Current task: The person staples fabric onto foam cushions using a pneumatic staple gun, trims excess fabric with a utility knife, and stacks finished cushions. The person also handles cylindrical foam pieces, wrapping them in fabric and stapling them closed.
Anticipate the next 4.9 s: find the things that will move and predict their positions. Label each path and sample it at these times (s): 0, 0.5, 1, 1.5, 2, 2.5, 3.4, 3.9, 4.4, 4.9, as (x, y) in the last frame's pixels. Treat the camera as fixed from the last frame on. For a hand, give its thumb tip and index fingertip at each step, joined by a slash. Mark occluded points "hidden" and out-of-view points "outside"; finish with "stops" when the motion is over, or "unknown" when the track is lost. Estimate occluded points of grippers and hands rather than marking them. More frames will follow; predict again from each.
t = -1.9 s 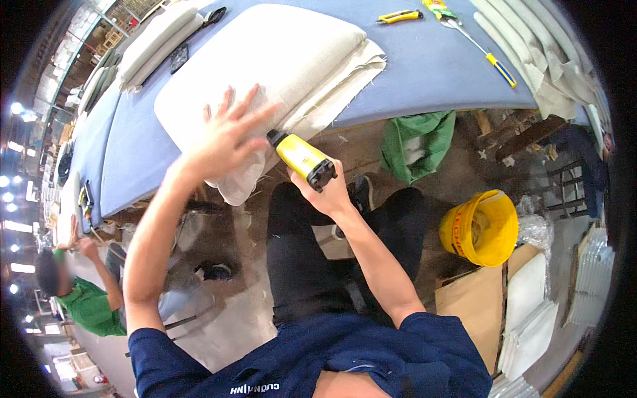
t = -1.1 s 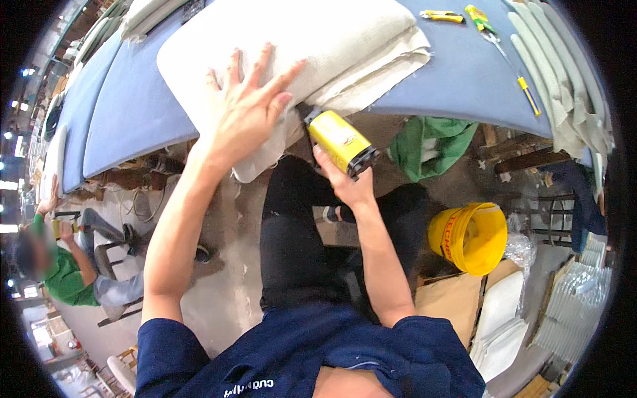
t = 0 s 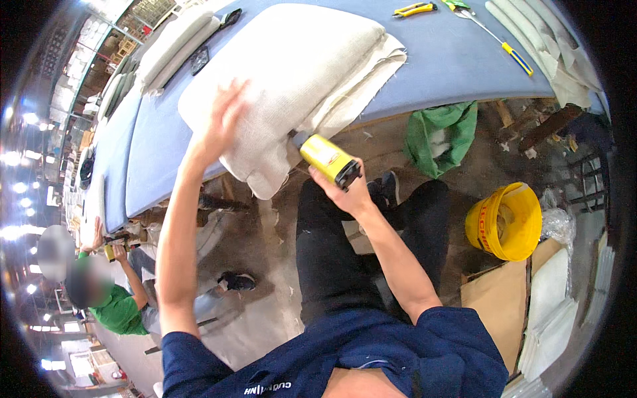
yellow pneumatic staple gun: (326, 159) (328, 167) (304, 183) (314, 171) (393, 220) (417, 199) (358, 194) (366, 217) (370, 226) (400, 195)
strip of metal staples: hidden hidden hidden hidden hidden hidden (485, 8) (460, 69) (370, 214) hidden
left hand: (254, 113)/(256, 84) (279, 147)/(284, 114) (260, 158)/(287, 115) (236, 114)/(235, 95) (371, 222)/(362, 191) (357, 253)/(357, 262) (325, 238)/(320, 251) (345, 253)/(334, 257) (346, 257)/(330, 255) (351, 261)/(345, 241)
right hand: (310, 176)/(313, 158) (310, 182)/(316, 162) (299, 196)/(303, 180) (299, 192)/(306, 171) (362, 228)/(370, 217) (422, 235)/(428, 212) (493, 17)/(497, 17) (395, 201)/(381, 197) (402, 197)/(381, 195) (475, 185)/(486, 154)

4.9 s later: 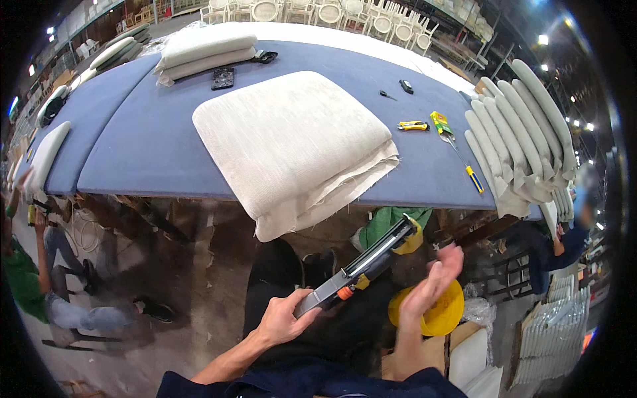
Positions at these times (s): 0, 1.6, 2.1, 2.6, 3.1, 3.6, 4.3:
yellow pneumatic staple gun: (368, 264) (382, 268) (361, 262) (348, 251) (304, 243) (314, 235) (301, 249)
right hand: (430, 261)/(439, 242) (368, 279)/(366, 259) (342, 270)/(340, 253) (325, 255)/(324, 242) (287, 251)/(296, 237) (295, 239)/(298, 230) (283, 258)/(292, 241)

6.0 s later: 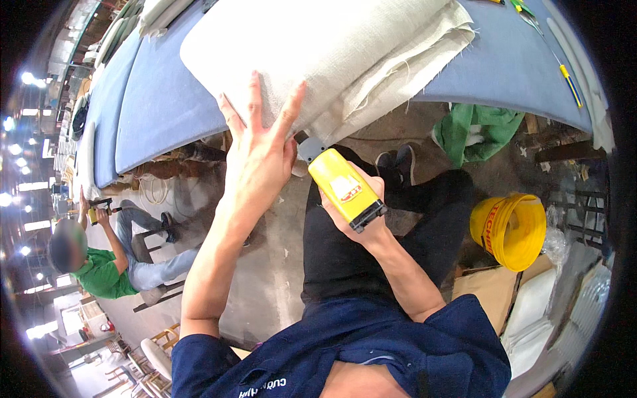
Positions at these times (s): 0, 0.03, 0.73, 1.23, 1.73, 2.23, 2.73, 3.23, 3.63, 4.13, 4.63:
yellow pneumatic staple gun: (341, 184) (340, 182) (391, 187) (346, 183) (337, 168) (527, 44) (516, 57) stops
yellow utility knife: outside outside outside outside outside outside (492, 4) outside (175, 128) (162, 170) (178, 165)
cream fabric-covered seat cushion: (318, 50) (320, 50) (312, 56) (315, 57) (308, 56) (318, 27) (236, 83) (209, 104) (191, 111) (170, 127) (171, 131)
left hand: (278, 140)/(302, 87) (277, 140)/(303, 86) (279, 100)/(262, 62) (290, 138)/(267, 79) (284, 139)/(252, 82) (305, 110)/(315, 102) (193, 208)/(201, 192) (183, 181)/(202, 163) (198, 162)/(205, 165) (198, 165)/(202, 173) (197, 168)/(199, 175)
right hand: (321, 191)/(324, 174) (321, 190)/(323, 173) (360, 193)/(365, 179) (325, 194)/(332, 173) (319, 187)/(324, 171) (518, 59)/(533, 52) (494, 6)/outside outside (228, 98)/(182, 91) (193, 154)/(170, 149) (217, 147)/(186, 150)

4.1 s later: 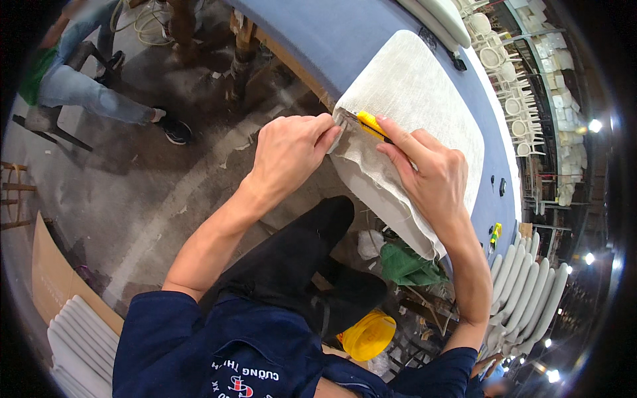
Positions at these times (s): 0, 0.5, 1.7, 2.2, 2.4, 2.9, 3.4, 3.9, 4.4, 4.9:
yellow utility knife: (374, 126) (374, 139) (379, 142) (386, 152) (382, 151) (392, 165) (389, 169) (418, 203) (479, 238) (398, 144)
cream fabric-covered seat cushion: (413, 124) (413, 128) (413, 129) (413, 129) (413, 131) (412, 132) (415, 134) (423, 143) (395, 133) (397, 121)
strip of cream fabric: hidden hidden hidden hidden hidden hidden (351, 179) (396, 236) (310, 106) (344, 130)
left hand: (336, 131)/(321, 134) (332, 131)/(317, 132) (346, 153)/(330, 153) (337, 159)/(322, 160) (339, 164)/(325, 164) (335, 172)/(319, 174) (339, 204)/(321, 205) (395, 281)/(378, 280) (272, 65)/(295, 67) (347, 132)/(328, 125)
right hand: (383, 149)/(381, 119) (385, 164)/(377, 133) (390, 167)/(385, 138) (397, 180)/(392, 147) (393, 179)/(389, 146) (398, 188)/(399, 158) (405, 195)/(396, 163) (425, 222)/(421, 197) (468, 247)/(479, 226) (410, 171)/(408, 142)

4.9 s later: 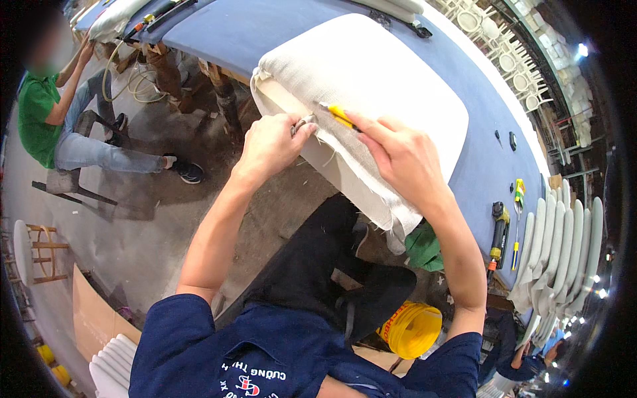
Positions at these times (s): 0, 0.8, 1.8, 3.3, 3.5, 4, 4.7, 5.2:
yellow utility knife: (343, 117) (363, 150) (374, 160) (433, 225) (431, 223) (414, 314) (408, 381) (484, 200)
strip of cream fabric: (309, 126) (318, 143) (344, 175) (451, 289) (441, 308) (380, 346) hidden hidden
left hand: (310, 127)/(295, 127) (312, 152)/(304, 153) (335, 193)/(323, 202) (449, 386)/(440, 375) outside/(423, 395) (383, 346)/(386, 341) (371, 319)/(374, 319) (285, 48)/(281, 34)
right hand: (367, 140)/(352, 113) (386, 176)/(362, 145) (395, 184)/(372, 155) (442, 244)/(442, 228) (435, 243)/(439, 225) (411, 321)/(417, 313) (400, 381)/(408, 380) (475, 223)/(493, 212)

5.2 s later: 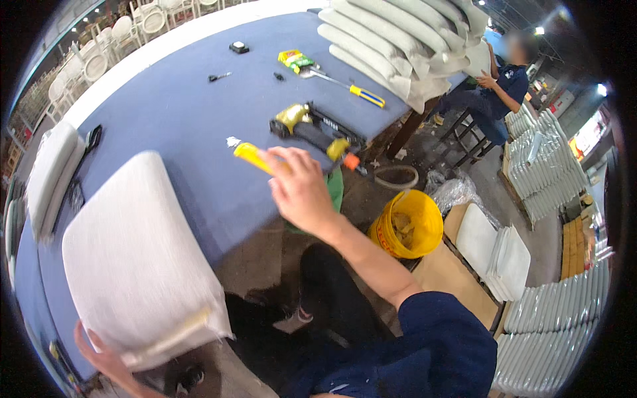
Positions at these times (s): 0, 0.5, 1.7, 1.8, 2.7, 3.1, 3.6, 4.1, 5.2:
yellow utility knife: (256, 157) (237, 145) stops
cream fabric-covered seat cushion: (141, 264) (141, 264) outside outside outside outside outside outside outside
left hand: (89, 330)/(80, 322) (85, 300)/(92, 314) outside outside outside outside outside outside outside
right hand: (277, 186)/(269, 157) (219, 234)/(227, 212) outside outside (469, 7)/(463, 18) (470, 8)/(458, 14) outside outside outside

